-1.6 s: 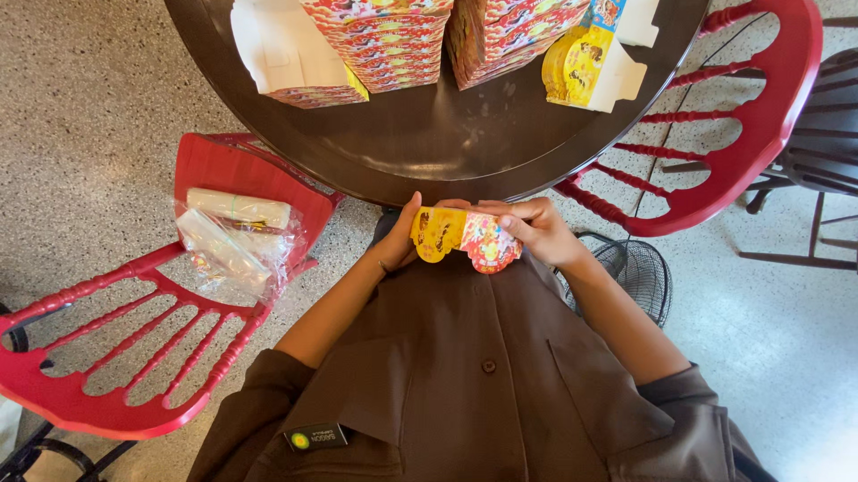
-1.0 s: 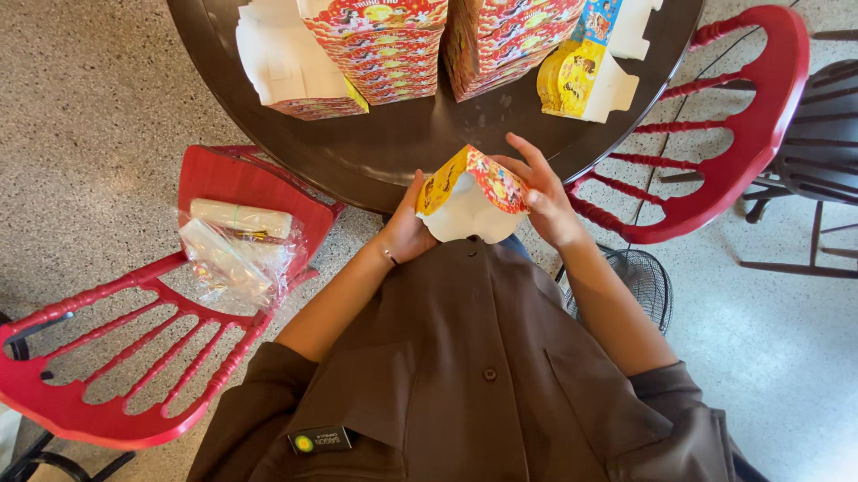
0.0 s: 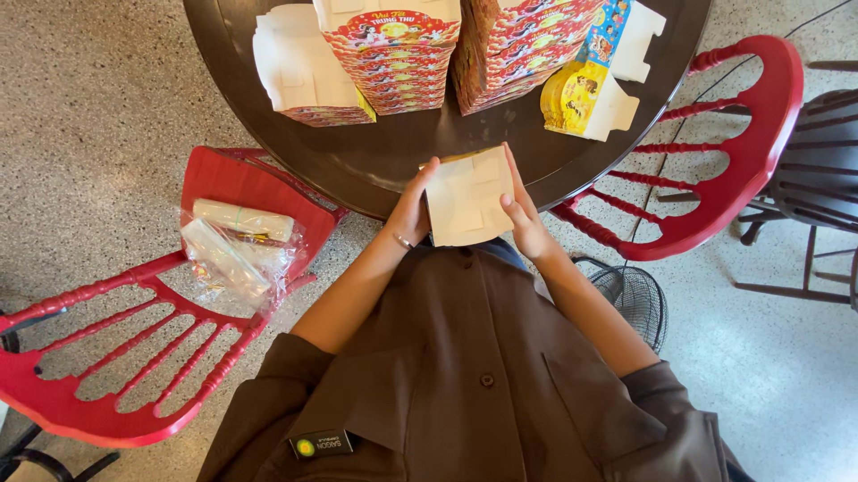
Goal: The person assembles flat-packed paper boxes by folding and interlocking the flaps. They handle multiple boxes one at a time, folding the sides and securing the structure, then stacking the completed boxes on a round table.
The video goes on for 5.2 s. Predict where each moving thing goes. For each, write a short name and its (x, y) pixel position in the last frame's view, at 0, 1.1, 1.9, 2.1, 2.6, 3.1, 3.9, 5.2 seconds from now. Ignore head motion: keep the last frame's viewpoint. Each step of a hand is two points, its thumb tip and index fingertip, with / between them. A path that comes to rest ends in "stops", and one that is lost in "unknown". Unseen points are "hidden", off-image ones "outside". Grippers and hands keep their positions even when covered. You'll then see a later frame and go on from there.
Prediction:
colorful printed paper box: (469, 197) (424, 189) (432, 219) (438, 218) (402, 220) (353, 225) (344, 223) (244, 155)
left hand: (431, 161)/(460, 163) (414, 200)/(455, 193) (392, 201)/(395, 173) (412, 202)/(388, 160) (375, 203)/(368, 173) (330, 200)/(332, 194) (338, 197)/(338, 187) (305, 237)/(216, 172)
right hand: (504, 196)/(504, 150) (493, 188)/(481, 155) (459, 205)/(456, 174) (459, 204)/(470, 156) (421, 197)/(416, 167) (374, 192)/(366, 181) (355, 192)/(350, 184) (320, 190)/(316, 172)

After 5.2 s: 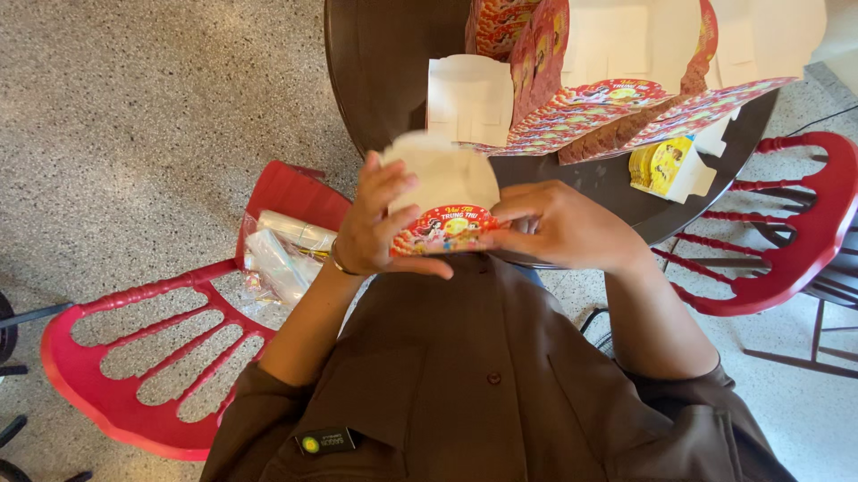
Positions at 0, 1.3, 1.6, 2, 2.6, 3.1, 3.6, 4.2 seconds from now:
colorful printed paper box: (440, 198) (479, 92) (475, 87) (466, 94) (462, 95) (490, 91) stops
left hand: (448, 278)/(416, 210) (420, 117)/(426, 77) (452, 154)/(420, 81) (459, 157)/(413, 78) (456, 154)/(413, 82) (433, 165)/(390, 117) (518, 225)/(523, 225) (579, 220)/(579, 221)
right hand: (491, 239)/(484, 222) (481, 147)/(491, 133) (486, 143)/(492, 147) (490, 143)/(498, 151) (469, 143)/(477, 146) (538, 222)/(537, 202) (662, 178)/(708, 166) (650, 180)/(690, 155)

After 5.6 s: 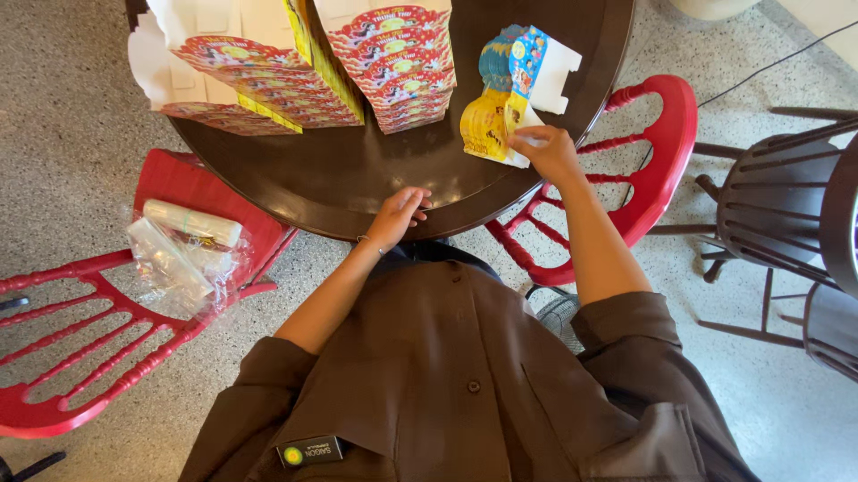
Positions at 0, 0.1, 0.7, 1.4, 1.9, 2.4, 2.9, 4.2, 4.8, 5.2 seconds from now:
colorful printed paper box: (524, 96) (528, 94) (531, 87) (523, 92) (558, 141) (482, 220) (423, 204) (395, 189) (403, 233) (410, 264)
left hand: (418, 191)/(430, 192) (422, 192)/(433, 193) (431, 187)/(437, 189) (426, 206)/(430, 206) (450, 204)/(440, 164) (432, 198)/(432, 178) (413, 208)/(421, 211) (390, 194)/(392, 205) (352, 258)/(372, 236) (354, 288)/(375, 268)
right hand: (512, 142)/(520, 134) (510, 142)/(523, 130) (532, 132)/(541, 128) (485, 141)/(527, 101) (617, 169)/(612, 170) (528, 244)/(516, 229) (418, 228)/(447, 178) (398, 197)/(399, 159) (456, 239)/(439, 225) (454, 278)/(449, 250)

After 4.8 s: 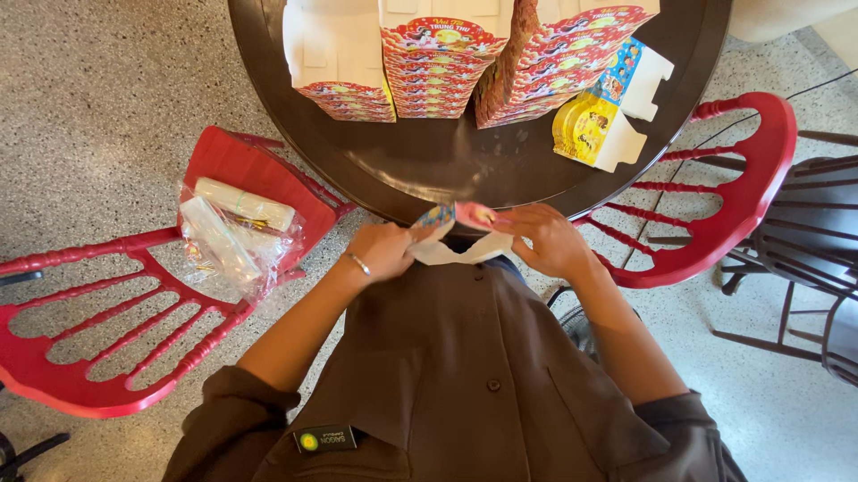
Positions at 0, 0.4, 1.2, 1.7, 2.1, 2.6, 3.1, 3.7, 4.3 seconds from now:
colorful printed paper box: (459, 232) (457, 263) (482, 194) (460, 205) (463, 217) (464, 212) (463, 210) (467, 206) (459, 202)
left hand: (409, 253)/(428, 232) (401, 283)/(420, 265) (420, 190)/(424, 198) (431, 181)/(410, 155) (441, 206)/(441, 161) (432, 209)/(443, 192) (453, 198)/(450, 186) (436, 169)/(434, 157) (445, 209)/(429, 171)
right hand: (517, 240)/(499, 226) (504, 280)/(499, 252) (522, 223)/(516, 218) (493, 235)/(497, 206) (486, 230)/(510, 191) (502, 208)/(487, 198) (480, 198)/(484, 183) (497, 183)/(506, 172) (468, 214)/(500, 225)

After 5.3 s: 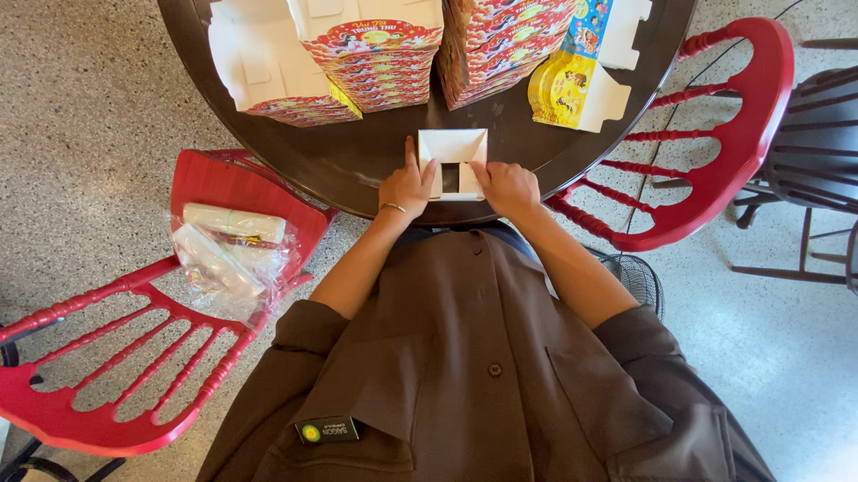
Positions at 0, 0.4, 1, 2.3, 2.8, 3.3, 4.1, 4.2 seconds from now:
colorful printed paper box: (452, 165) (451, 166) (453, 168) (455, 175) (453, 178) (464, 181) (461, 206) (459, 208)
left hand: (433, 164)/(402, 138) (438, 170)/(409, 133) (433, 174)/(408, 129) (433, 161)/(432, 147) (429, 158)/(432, 151) (445, 162)/(441, 150) (435, 178)/(438, 171) (433, 173)/(441, 177)
right hand: (474, 166)/(489, 183) (475, 170)/(489, 186) (475, 214)/(475, 184) (477, 169)/(486, 172) (469, 175)/(473, 173) (483, 171)/(508, 145) (482, 189)/(485, 160) (475, 196)/(485, 161)

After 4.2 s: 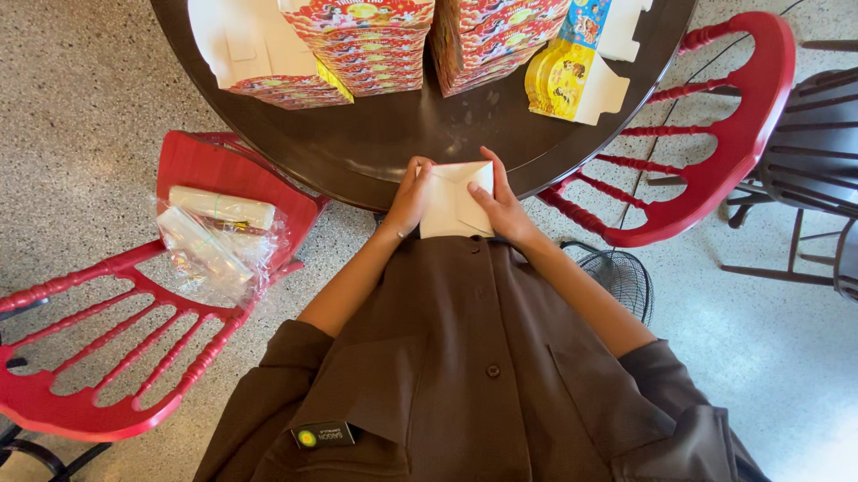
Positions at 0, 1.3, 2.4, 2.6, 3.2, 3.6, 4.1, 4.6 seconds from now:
colorful printed paper box: (456, 198) (402, 184) outside outside outside stops
left hand: (429, 161)/(437, 166) (359, 178)/(356, 138) (310, 66)/(225, 12) (310, 68)/(226, 15) (356, 164)/(341, 143) (427, 159)/(423, 144) (449, 162)/(446, 150) (464, 164)/(467, 155)
right hand: (472, 186)/(483, 150) (473, 161)/(460, 118) (313, 55)/(297, 43) (310, 64)/(296, 47) (564, 80)/(578, 62) (548, 95)/(590, 59) (548, 88)/(587, 61) (555, 81)/(584, 54)

